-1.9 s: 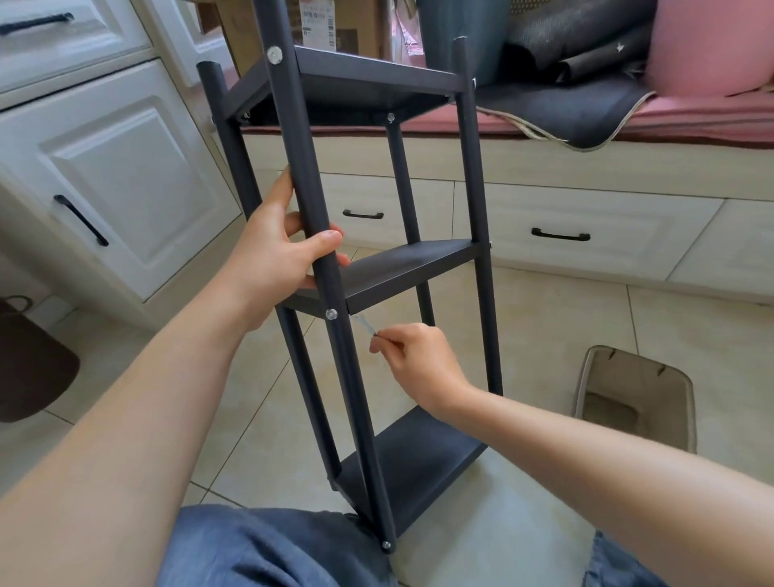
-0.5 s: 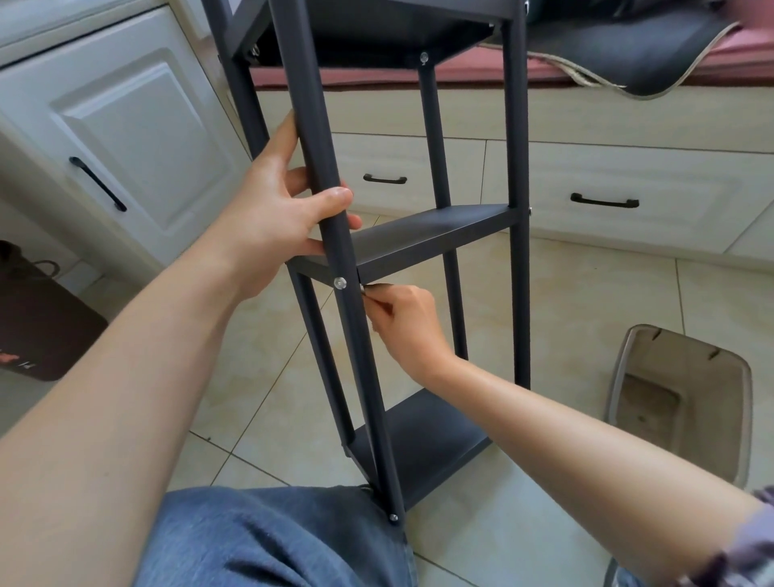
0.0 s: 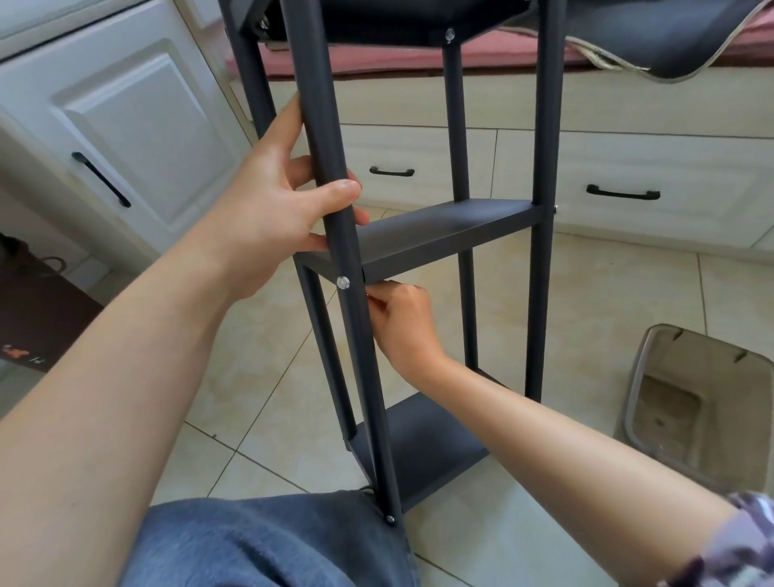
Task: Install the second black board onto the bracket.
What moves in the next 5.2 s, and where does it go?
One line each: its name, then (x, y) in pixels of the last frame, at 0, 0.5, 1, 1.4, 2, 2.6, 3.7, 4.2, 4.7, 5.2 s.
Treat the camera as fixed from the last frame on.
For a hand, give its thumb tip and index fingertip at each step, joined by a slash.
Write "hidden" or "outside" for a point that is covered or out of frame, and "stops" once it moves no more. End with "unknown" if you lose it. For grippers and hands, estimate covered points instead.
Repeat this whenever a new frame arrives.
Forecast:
black three-tier shelf rack: (417, 236) (413, 237) (409, 234) (416, 235) (414, 232) (403, 237) (409, 232) (408, 237) (428, 236) (440, 236)
small silver wrench: (375, 284) (394, 290) (375, 286) (374, 285) (379, 288) (383, 291) (367, 284) (448, 300) (585, 164) (580, 152)
left hand: (353, 183)/(324, 83) (349, 184)/(316, 91) (350, 182)/(309, 89) (351, 181)/(318, 90) (351, 178)/(318, 89) (342, 186)/(304, 94) (342, 184)/(310, 92) (348, 188)/(311, 87) (351, 198)/(329, 93) (336, 186)/(308, 71)
right hand: (355, 293)/(349, 301) (394, 295)/(395, 309) (375, 292)/(372, 287) (369, 289)/(365, 287) (365, 287)/(359, 298) (394, 300)/(389, 303) (354, 290)/(350, 285) (460, 309)/(465, 324) (577, 184)/(564, 205) (566, 172)/(554, 184)

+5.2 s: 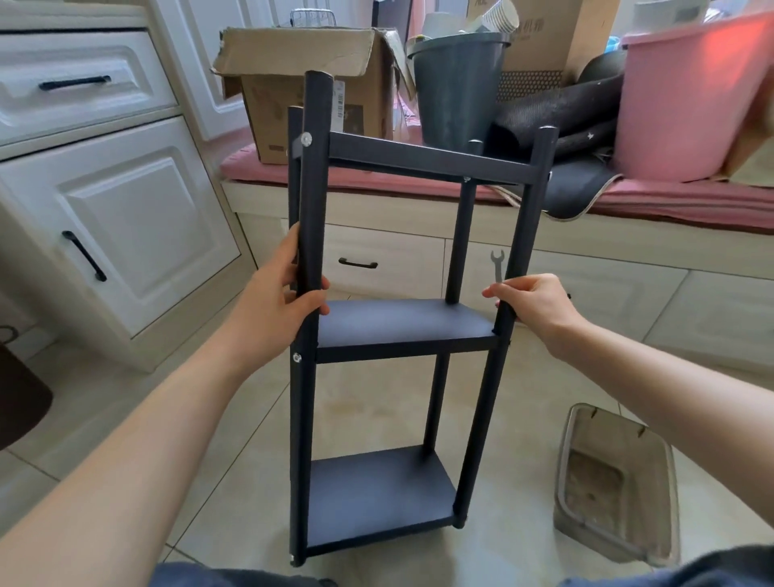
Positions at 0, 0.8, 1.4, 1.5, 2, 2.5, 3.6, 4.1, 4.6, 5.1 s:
black three-tier shelf rack: (399, 327) (458, 337) (426, 337) (422, 336) (427, 333) (428, 333) (422, 331) (412, 336) (413, 338) (438, 333)
small silver wrench: (498, 271) (564, 252) (493, 255) (472, 258) (447, 264) (457, 248) (409, 374) (393, 364) (384, 367) (404, 368)
left hand: (322, 287)/(311, 212) (343, 292)/(318, 224) (321, 311)/(292, 257) (352, 320)/(331, 275) (483, 323)/(490, 333) (471, 320)/(458, 279) (425, 319)/(410, 288) (388, 312)/(383, 291) (381, 320)/(377, 298) (411, 322)/(399, 306)
right hand: (490, 284)/(482, 292) (549, 272)/(541, 280) (485, 276)/(476, 282) (466, 280)/(457, 282) (438, 284)/(431, 284) (452, 271)/(438, 275) (420, 390)/(401, 401) (404, 377)/(397, 399) (400, 376)/(388, 396) (411, 381)/(400, 392)

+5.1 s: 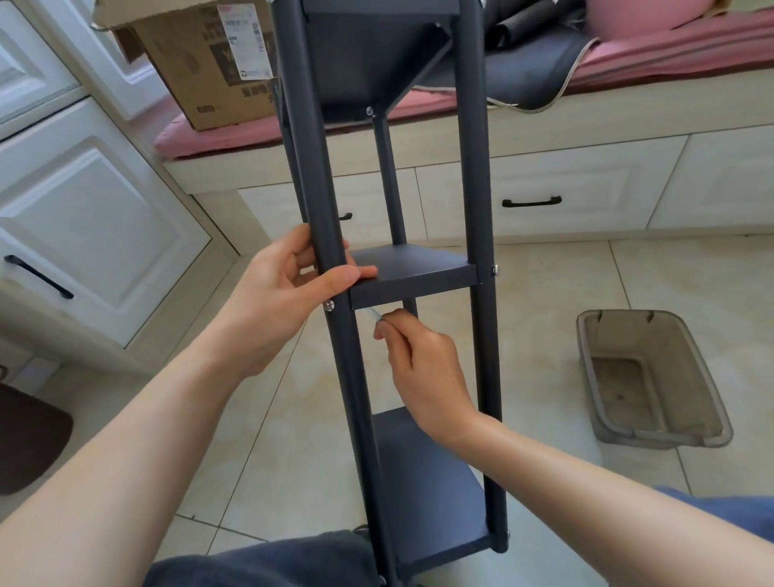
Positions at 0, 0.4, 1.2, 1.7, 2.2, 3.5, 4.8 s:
left hand: (359, 263)/(348, 249) (365, 267)/(361, 246) (372, 263)/(364, 243) (355, 262)/(351, 241) (353, 264)/(347, 244) (359, 268)/(352, 239) (353, 265)/(343, 245)
right hand: (387, 327)/(377, 341) (387, 334)/(375, 342) (361, 316)/(362, 339) (390, 336)/(393, 349) (384, 323)/(389, 341) (359, 305)/(349, 302) (376, 319)/(383, 329)

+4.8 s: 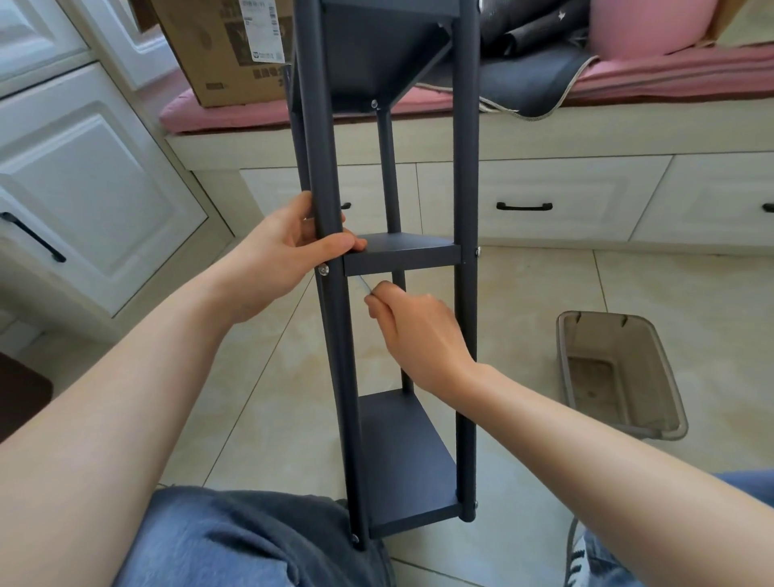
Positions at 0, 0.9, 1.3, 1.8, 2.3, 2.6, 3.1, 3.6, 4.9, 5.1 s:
black three-tier shelf rack: (389, 251) (394, 250) (398, 250) (393, 247) (395, 251) (396, 250) (385, 248) (382, 243) (359, 237) (360, 237)
small silver wrench: (366, 287) (357, 290) (362, 301) (368, 316) (491, 185) (484, 151) (445, 135) (412, 148) (417, 272) (394, 300)
left hand: (357, 237)/(347, 220) (362, 240)/(352, 217) (367, 244)/(359, 220) (357, 243)/(352, 225) (354, 255)/(353, 223) (352, 254)/(353, 223) (334, 242)/(328, 225) (318, 244)/(299, 200) (353, 241)/(342, 218) (350, 238)/(338, 210)
right hand: (373, 293)/(377, 304) (351, 294)/(359, 311) (358, 302)/(357, 307) (375, 326)/(388, 333) (482, 209)/(486, 244) (469, 174)/(459, 208) (431, 158)/(421, 195) (402, 173)/(392, 203) (440, 282)/(438, 307) (409, 301)/(423, 319)

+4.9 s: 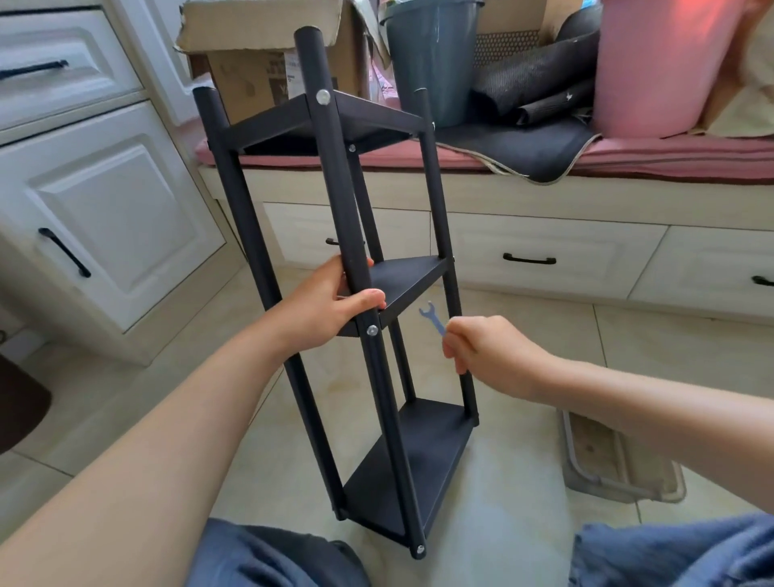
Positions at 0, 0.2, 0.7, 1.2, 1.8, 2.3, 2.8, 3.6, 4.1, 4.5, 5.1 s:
black three-tier shelf rack: (387, 288) (387, 287) (393, 291) (387, 291) (391, 292) (404, 291) (398, 285) (393, 281) stops
small silver wrench: (435, 322) (412, 345) (386, 346) (376, 339) (376, 335) (377, 334) (357, 322) (353, 325) (353, 313) stops
left hand: (382, 291)/(372, 269) (379, 288)/(368, 261) (382, 283)/(358, 238) (370, 282)/(347, 232) (375, 291)/(351, 229) (387, 292)/(369, 226) (362, 276)/(351, 208) (341, 267)/(330, 207) stops
right hand: (456, 334)/(453, 357) (425, 349)/(437, 366) (392, 351)/(385, 362) (385, 348)/(381, 363) (380, 340)/(377, 352) (374, 338)/(369, 345) (355, 323)/(354, 336) (362, 332)/(365, 344) (358, 317)/(359, 327) (352, 315)/(350, 317) (341, 313)/(341, 326)

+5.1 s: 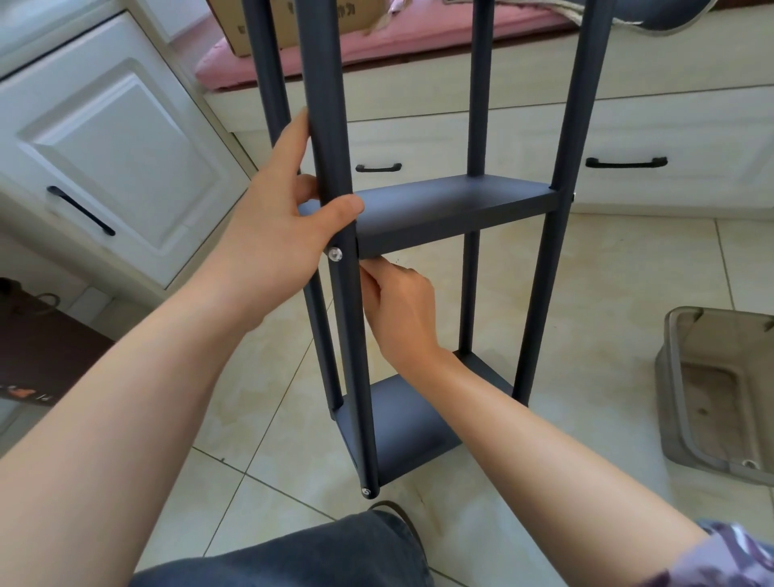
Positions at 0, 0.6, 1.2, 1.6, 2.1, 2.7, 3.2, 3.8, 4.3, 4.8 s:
black three-tier shelf rack: (426, 211) (425, 214) (428, 212) (430, 211) (426, 212) (432, 215) (496, 238) (559, 213) (563, 196) (557, 195)
small silver wrench: (374, 268) (379, 273) (375, 265) (372, 269) (369, 274) (408, 306) (602, 293) (745, 333) (719, 392) (695, 413)
left hand: (349, 193)/(316, 94) (357, 193)/(327, 92) (363, 192)/(330, 87) (362, 193)/(331, 88) (358, 191)/(327, 88) (387, 196)/(356, 109) (486, 260)/(476, 183) (597, 232)/(591, 159) (614, 208)/(594, 153) (609, 203)/(597, 143)
right hand: (360, 264)/(363, 280) (389, 285)/(392, 296) (374, 270)/(379, 276) (363, 267)/(365, 279) (358, 271)/(361, 281) (421, 313)/(443, 328) (621, 305)/(649, 332) (735, 348)/(763, 382) (720, 375)/(731, 399) (713, 352)/(722, 378)

